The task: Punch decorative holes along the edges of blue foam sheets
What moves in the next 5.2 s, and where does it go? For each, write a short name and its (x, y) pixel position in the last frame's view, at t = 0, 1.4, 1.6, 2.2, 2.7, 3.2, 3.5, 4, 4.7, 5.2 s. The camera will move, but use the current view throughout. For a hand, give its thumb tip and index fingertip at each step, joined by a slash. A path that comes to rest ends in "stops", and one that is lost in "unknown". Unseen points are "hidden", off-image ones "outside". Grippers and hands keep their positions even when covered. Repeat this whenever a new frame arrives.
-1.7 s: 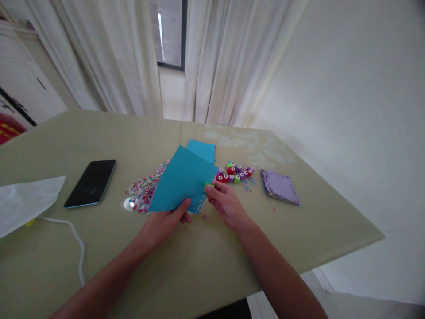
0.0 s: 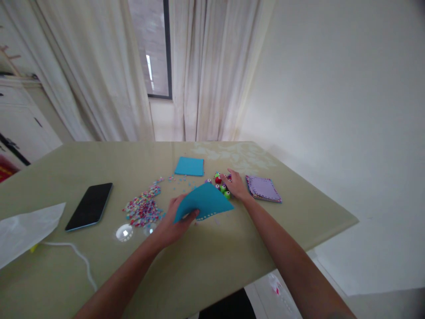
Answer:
blue foam sheet with punched edge: (204, 202) (200, 240) (206, 247) (204, 238) (176, 218) (145, 184) (146, 188) (152, 184) (163, 187) (169, 190)
bunch of colorful mini punches: (220, 184) (190, 186) (180, 186) (169, 188) (179, 192) (179, 192) (179, 192) (179, 192) hidden hidden
green mini craft punch: hidden (186, 201) (175, 203) (169, 208) (175, 206) (181, 205) (186, 207) (190, 193) (194, 191) (193, 195)
left hand: (197, 208)/(196, 201) (194, 240)/(198, 242) (200, 246)/(200, 247) (198, 241)/(207, 238) (182, 222)/(183, 228) (161, 198)/(158, 218) (163, 200)/(160, 215) (167, 199)/(164, 212) (174, 206)/(169, 218) (178, 210)/(169, 225)
right hand: (220, 175)/(225, 169) (188, 199)/(192, 175) (177, 198)/(180, 177) (167, 199)/(171, 179) (182, 188)/(182, 178) (185, 211)/(180, 200) (187, 211)/(186, 204) (188, 196)/(190, 187) (191, 196)/(196, 190) (193, 195)/(194, 191)

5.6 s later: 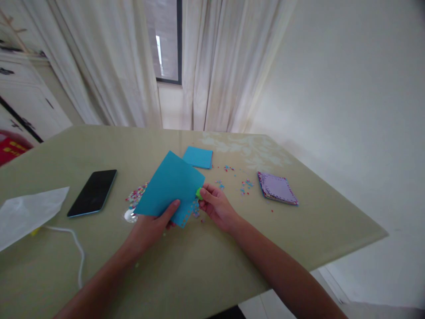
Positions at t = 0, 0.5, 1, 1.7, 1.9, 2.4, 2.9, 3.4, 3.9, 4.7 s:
blue foam sheet with punched edge: (170, 188) (169, 189) (168, 189) (167, 190) (166, 191) (166, 190) (169, 191) (169, 192) (170, 192) (143, 183)
green mini craft punch: (199, 193) (198, 196) (197, 198) (197, 199) (196, 199) (195, 200) (195, 200) (194, 201) (194, 201) (229, 176)
left hand: (180, 202)/(169, 220) (180, 204)/(172, 217) (175, 199)/(173, 199) (177, 204)/(171, 192) (176, 203)/(170, 195) (176, 202)/(171, 195) (178, 202)/(172, 192) (178, 203)/(172, 192) (178, 203)/(171, 192) (161, 191)/(150, 186)
right hand: (200, 190)/(199, 191) (195, 194)/(195, 197) (195, 194)/(198, 201) (197, 191)/(196, 202) (196, 193)/(196, 202) (195, 192)/(197, 204) (194, 194)/(197, 204) (193, 195)/(197, 205) (192, 197)/(197, 207) (225, 178)/(224, 171)

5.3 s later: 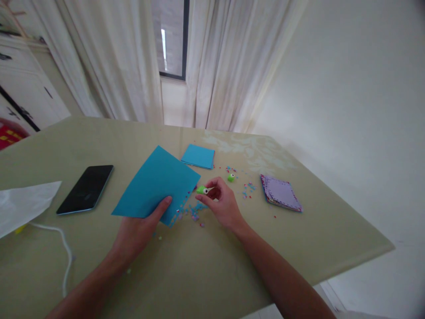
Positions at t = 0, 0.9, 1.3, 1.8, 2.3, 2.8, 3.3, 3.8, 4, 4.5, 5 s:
green mini craft punch: (203, 190) (201, 193) (199, 195) (202, 191) (198, 196) (200, 194) (199, 195) (200, 196) (197, 198) (198, 196) (196, 201)
right hand: (196, 196)/(205, 190) (192, 201)/(204, 191) (192, 202)/(203, 193) (194, 198)/(206, 189) (193, 202)/(200, 192) (195, 201)/(202, 191) (192, 204)/(203, 193) (192, 203)/(204, 193) (191, 206)/(202, 195) (192, 205)/(200, 195) (190, 210)/(200, 199)

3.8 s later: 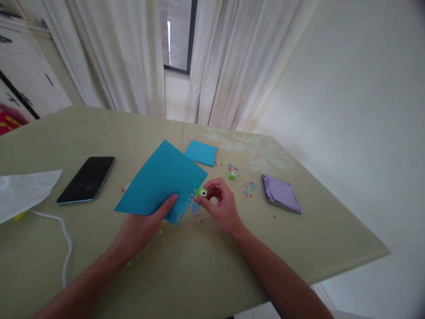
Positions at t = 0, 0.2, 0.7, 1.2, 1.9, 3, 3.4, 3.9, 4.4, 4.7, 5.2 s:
blue foam sheet with punched edge: (162, 182) (162, 181) (159, 180) (162, 181) (167, 186) (172, 189) (172, 189) (162, 182) (142, 176) (149, 177) (160, 182)
green mini craft punch: (201, 192) (199, 195) (200, 193) (197, 197) (198, 191) (200, 194) (200, 194) (216, 180) (224, 179) (228, 179) (228, 179)
purple mini craft punch: hidden hidden hidden hidden hidden hidden hidden hidden (194, 182) (200, 187) (206, 186)
left hand: (174, 197)/(168, 187) (175, 197)/(169, 186) (173, 195)/(169, 189) (175, 196)/(169, 186) (178, 199)/(170, 185) (178, 201)/(171, 187) (178, 201)/(173, 191) (173, 195)/(167, 185) (160, 185)/(149, 178) (165, 188)/(155, 180) (172, 194)/(165, 182)
right hand: (193, 199)/(206, 190) (192, 202)/(203, 192) (193, 201)/(202, 191) (191, 206)/(201, 196) (198, 192)/(207, 190) (199, 192)/(205, 199) (199, 191)/(205, 198) (212, 182)/(212, 178) (218, 181)/(212, 172) (202, 192)/(196, 184) (208, 183)/(205, 185)

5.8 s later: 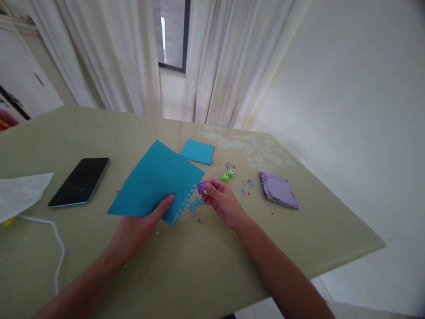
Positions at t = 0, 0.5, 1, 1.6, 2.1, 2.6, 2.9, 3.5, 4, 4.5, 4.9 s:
blue foam sheet with punched edge: (157, 183) (160, 183) (163, 186) (166, 187) (165, 187) (149, 180) (135, 175) (153, 181) (158, 183) (163, 187) (166, 188)
purple mini craft punch: (202, 188) (201, 189) (201, 188) (201, 189) (201, 189) (214, 186) (217, 183) (225, 176) stops
purple mini craft punch: (184, 186) (184, 186) (184, 186) (184, 186) (184, 186) (184, 186) (184, 186) (203, 183) (205, 183) (208, 181) (206, 184)
left hand: (169, 195)/(164, 185) (171, 197)/(165, 184) (172, 199)/(168, 189) (174, 201)/(171, 191) (174, 199)/(170, 190) (165, 192)/(157, 184) (157, 185)/(143, 178) (167, 194)/(162, 184) (169, 195)/(164, 184) (172, 198)/(168, 189) (172, 198)/(168, 190)
right hand: (204, 184)/(201, 188) (204, 184)/(201, 188) (207, 180)/(202, 187) (200, 187)/(201, 191) (198, 188)/(201, 191) (212, 187)/(208, 183) (216, 178)/(212, 171) (199, 189)/(203, 180) (197, 191)/(206, 178) (203, 186)/(205, 177) (205, 183)/(204, 182)

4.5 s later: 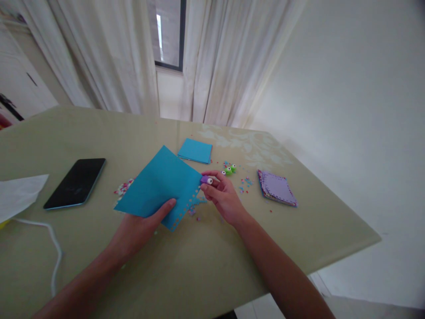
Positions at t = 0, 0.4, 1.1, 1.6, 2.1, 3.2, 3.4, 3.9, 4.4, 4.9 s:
blue foam sheet with punched edge: (161, 187) (164, 187) (162, 185) (164, 187) (165, 188) (135, 175) (147, 176) (155, 184) (160, 190) (164, 191)
purple mini craft punch: (207, 180) (204, 183) (204, 185) (204, 184) (203, 186) (220, 177) (222, 176) hidden hidden hidden
purple mini craft punch: (188, 174) (188, 174) (188, 174) (188, 174) (188, 174) (188, 174) (194, 176) (211, 181) stops
left hand: (170, 198)/(167, 188) (170, 198)/(166, 189) (169, 197)/(166, 189) (171, 199)/(168, 190) (171, 200)/(167, 192) (155, 189)/(146, 181) (161, 189)/(152, 183) (167, 194)/(158, 185) (170, 200)/(163, 187) (171, 201)/(166, 192)
right hand: (201, 185)/(203, 176) (203, 182)/(202, 181) (202, 185)/(202, 185) (204, 182)/(203, 185) (202, 183)/(202, 188) (214, 178)/(209, 170) (198, 180)/(190, 171) (208, 188)/(208, 180) (215, 175)/(213, 178) (212, 177)/(212, 178)

